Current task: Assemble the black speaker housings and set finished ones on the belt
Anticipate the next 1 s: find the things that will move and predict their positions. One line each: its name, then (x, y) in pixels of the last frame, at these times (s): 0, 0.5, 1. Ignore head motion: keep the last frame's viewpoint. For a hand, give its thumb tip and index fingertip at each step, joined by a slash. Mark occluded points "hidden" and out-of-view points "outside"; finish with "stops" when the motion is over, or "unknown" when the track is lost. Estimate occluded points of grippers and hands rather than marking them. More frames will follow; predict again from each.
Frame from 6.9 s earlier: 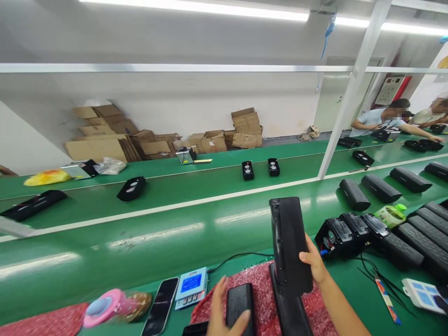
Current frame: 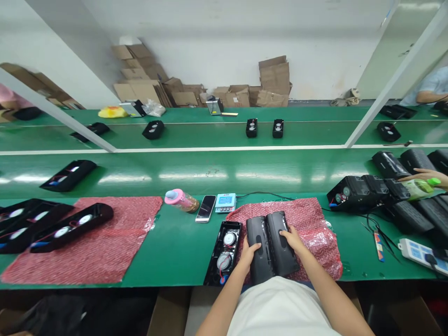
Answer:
right hand: (281, 228)/(282, 227) (281, 229)/(282, 227) (284, 239)/(283, 226)

